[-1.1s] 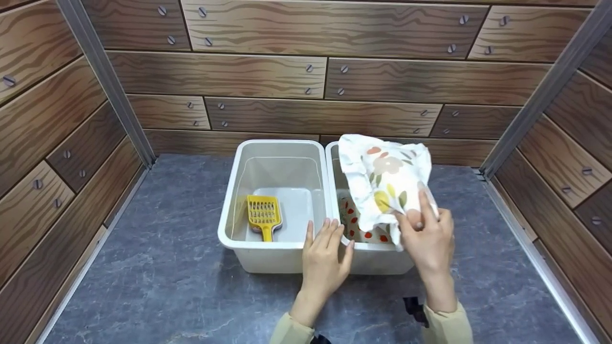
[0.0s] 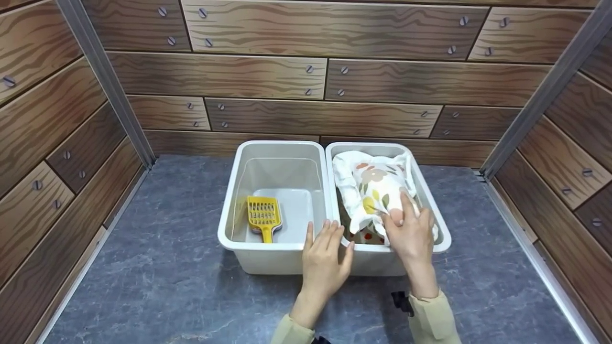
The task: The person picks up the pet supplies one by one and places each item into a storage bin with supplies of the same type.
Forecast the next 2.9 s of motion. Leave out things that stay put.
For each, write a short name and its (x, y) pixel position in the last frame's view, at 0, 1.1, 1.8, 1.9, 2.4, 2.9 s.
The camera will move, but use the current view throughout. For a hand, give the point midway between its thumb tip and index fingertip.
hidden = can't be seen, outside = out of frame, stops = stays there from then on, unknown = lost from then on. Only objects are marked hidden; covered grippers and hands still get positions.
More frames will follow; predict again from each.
white floral ruffled pet pillow: (381, 191) (375, 194) (371, 201) stops
right hand: (400, 207) (395, 205) (391, 209) (390, 211) (393, 217) (396, 213)

